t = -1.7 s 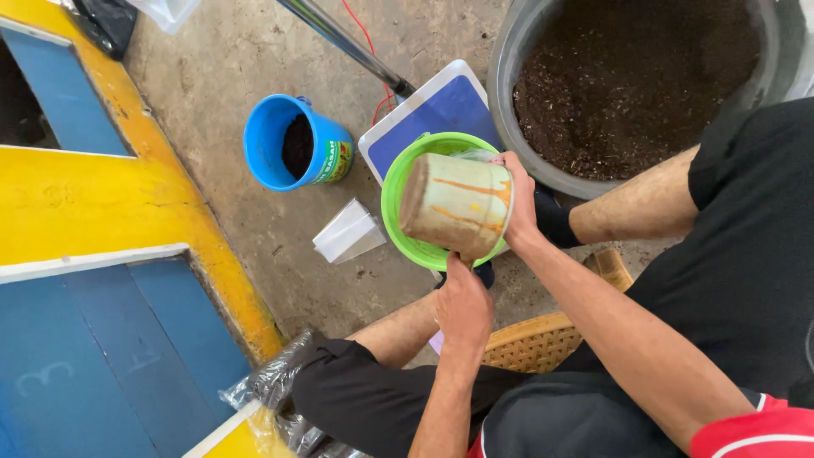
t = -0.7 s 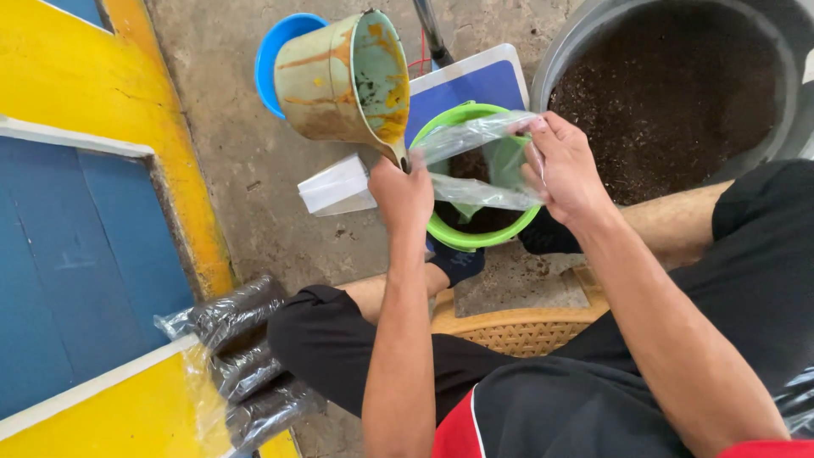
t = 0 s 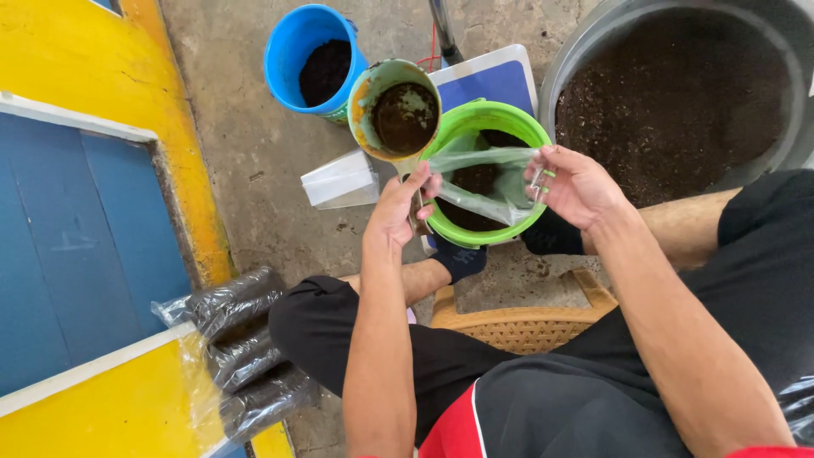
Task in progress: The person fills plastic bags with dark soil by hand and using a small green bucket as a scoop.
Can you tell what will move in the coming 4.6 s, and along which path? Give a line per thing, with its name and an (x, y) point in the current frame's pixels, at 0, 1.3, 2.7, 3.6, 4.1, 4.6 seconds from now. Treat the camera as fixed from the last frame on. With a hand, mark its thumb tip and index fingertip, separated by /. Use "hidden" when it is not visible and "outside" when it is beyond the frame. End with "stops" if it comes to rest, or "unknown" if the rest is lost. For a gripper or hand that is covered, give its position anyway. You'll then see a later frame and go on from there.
stained pale green scoop with handle: (396, 112) (410, 102) (434, 96) (463, 171) (484, 149) (462, 184)
clear plastic bag: (483, 182) (468, 169) (500, 172) hidden hidden (760, 139)
left hand: (426, 167)/(431, 176) (430, 163)/(411, 163) (446, 160)/(430, 161) (439, 241)/(438, 215) (445, 189)/(446, 173) (487, 212)/(472, 207)
right hand: (545, 145)/(538, 154) (503, 172)/(499, 148) (559, 136)/(548, 142) unknown

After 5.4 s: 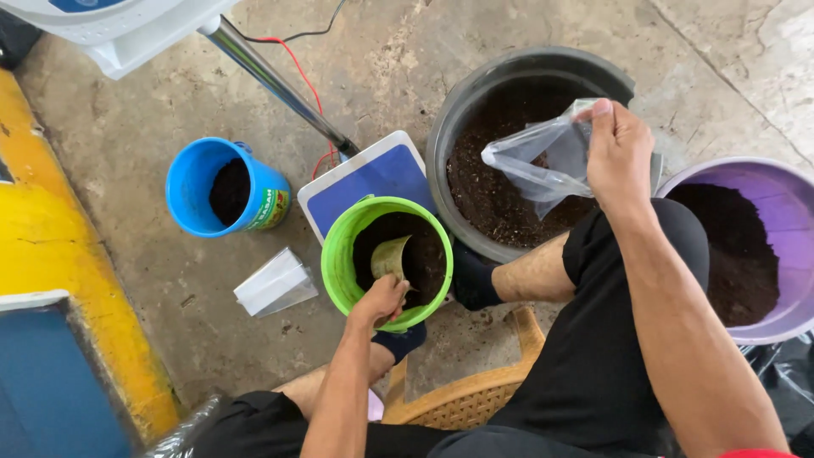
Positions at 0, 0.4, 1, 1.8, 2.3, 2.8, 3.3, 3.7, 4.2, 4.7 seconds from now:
stained pale green scoop with handle: (396, 258) (391, 263) (239, 341) (259, 323) (295, 308) (258, 281) (268, 262) (270, 253) (266, 248) (267, 245)
clear plastic bag: (547, 163) (548, 185) (339, 278) (370, 267) (371, 263) (352, 266) (364, 262) (352, 271) (361, 259) (340, 265)
left hand: (408, 283)/(401, 299) (371, 302)/(374, 312) (247, 399)/(271, 400) (284, 396)/(290, 383) (317, 393)/(317, 378) (329, 301)/(310, 303) (331, 268)/(317, 282) (325, 282)/(313, 286) stops
right hand: (604, 100)/(579, 122) (681, 66)/(612, 112) (393, 193)/(360, 221) (414, 229)/(407, 247) (380, 230)/(365, 242) (374, 226)/(366, 243) (392, 222)/(396, 244) (349, 233)/(344, 195) (364, 196)/(368, 212) (357, 245)/(322, 250)

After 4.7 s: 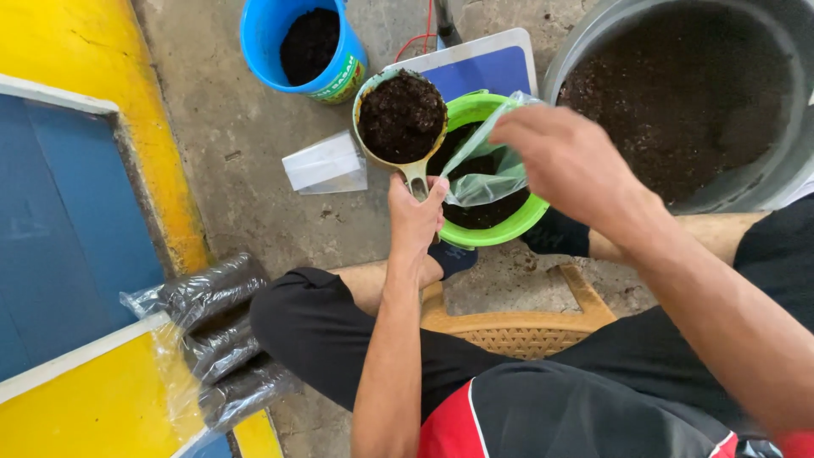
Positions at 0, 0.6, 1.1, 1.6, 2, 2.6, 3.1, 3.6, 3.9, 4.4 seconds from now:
stained pale green scoop with handle: (399, 120) (395, 119) (384, 146) (430, 181) (452, 178) (455, 182) (462, 174) (474, 169) (477, 170) (486, 173)
clear plastic bag: (486, 163) (479, 188) (486, 179) (505, 181) (510, 187) (511, 192) (512, 202) (513, 223) (514, 225) (524, 235)
left hand: (443, 179)/(426, 179) (443, 172)/(424, 175) (404, 205)/(404, 205) (435, 277)/(425, 264) (478, 270)/(452, 255) (493, 268)/(466, 253) (490, 269)/(468, 242) (485, 266)/(471, 239) (483, 262)/(472, 237) (478, 259)/(470, 235)
right hand: (532, 142)/(495, 134) (490, 235)/(479, 151) (500, 172)/(544, 153) (541, 147)/(529, 161) (537, 145)/(525, 160) (538, 149)/(527, 157) (541, 149)/(531, 162) (544, 148)/(533, 157) (549, 149)/(536, 155) (538, 162)/(541, 154)

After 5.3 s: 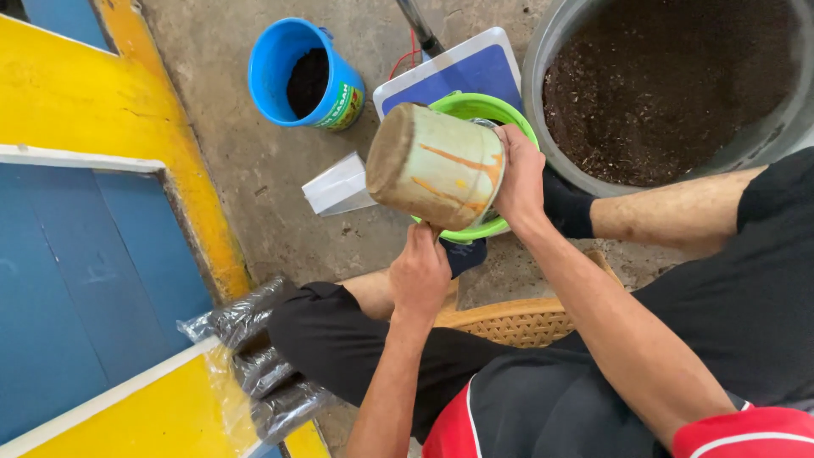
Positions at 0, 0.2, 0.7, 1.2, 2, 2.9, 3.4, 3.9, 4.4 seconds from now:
stained pale green scoop with handle: (436, 167) (340, 168) (354, 157) (353, 167) (375, 149) (401, 134) (368, 129) (366, 105) (365, 135)
clear plastic bag: (493, 134) (452, 176) (456, 169) (452, 174) (466, 176) (467, 179) (458, 177) (462, 163) (473, 163)
left hand: (436, 241)/(426, 220) (413, 217)/(394, 209) (422, 186)/(402, 180) (420, 176)/(393, 187) (416, 180)/(409, 180) (417, 190)/(424, 189) (392, 173)/(399, 175) (404, 176)/(397, 166) (407, 169)/(409, 167)
right hand: (491, 132)/(489, 139) (492, 127)/(486, 139) (491, 127)/(480, 144) (487, 129)/(478, 143) (524, 154)/(517, 153) (522, 152)/(514, 152) (508, 143)/(525, 155) (510, 128)/(518, 120) (542, 136)/(533, 129)

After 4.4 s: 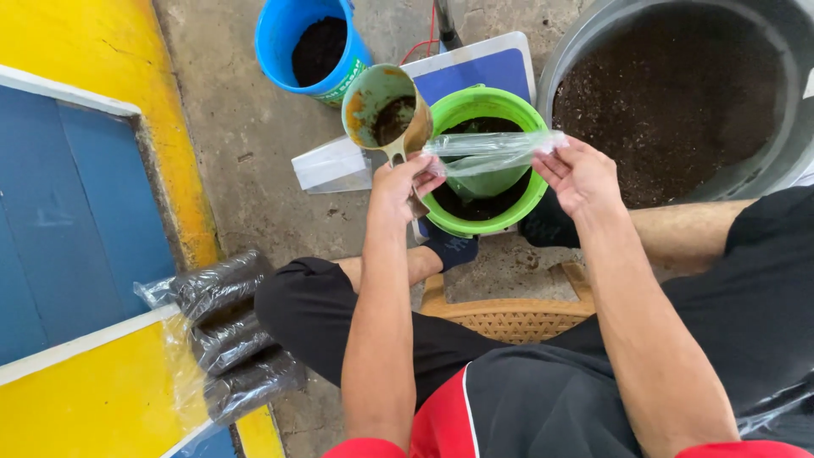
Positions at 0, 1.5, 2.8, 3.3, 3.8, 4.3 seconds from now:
stained pale green scoop with handle: (387, 111) (382, 99) (414, 90) (380, 116) (358, 185) (360, 197)
clear plastic bag: (488, 159) (482, 158) (465, 157) (488, 151) (481, 159) (475, 163)
left hand: (423, 153)/(425, 152) (429, 167)/(414, 163) (421, 152)/(407, 152) (398, 171)/(397, 181) (378, 233)/(374, 251) (379, 243)/(377, 257)
right hand: (564, 144)/(555, 136) (523, 142)/(538, 134) (479, 196)/(458, 125) (571, 131)/(603, 107) (539, 138)/(540, 135) (542, 117)/(532, 131)

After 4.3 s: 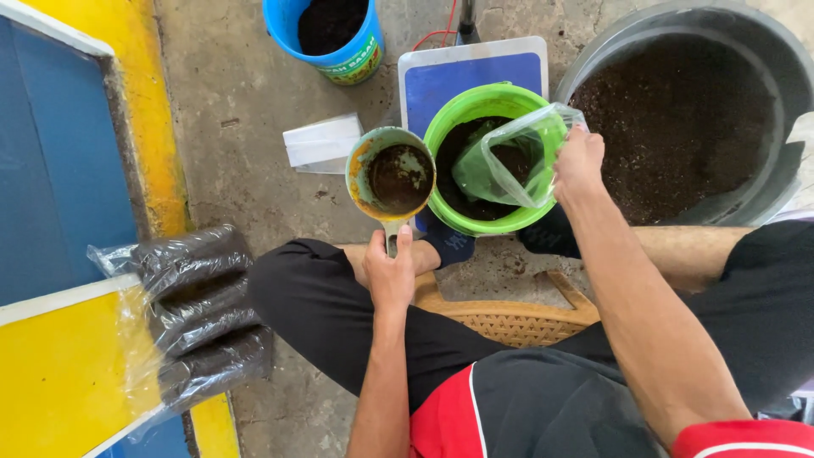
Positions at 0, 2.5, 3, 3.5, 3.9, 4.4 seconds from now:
stained pale green scoop with handle: (390, 174) (478, 174) (489, 183) (517, 188) (531, 174) (444, 179)
clear plastic bag: (511, 159) hidden outside outside outside (678, 104)
left hand: (406, 226)/(397, 241) (479, 216)/(462, 202) (499, 222)/(494, 221) (514, 222)/(492, 226) (510, 210)/(499, 224) (436, 228)/(442, 244)

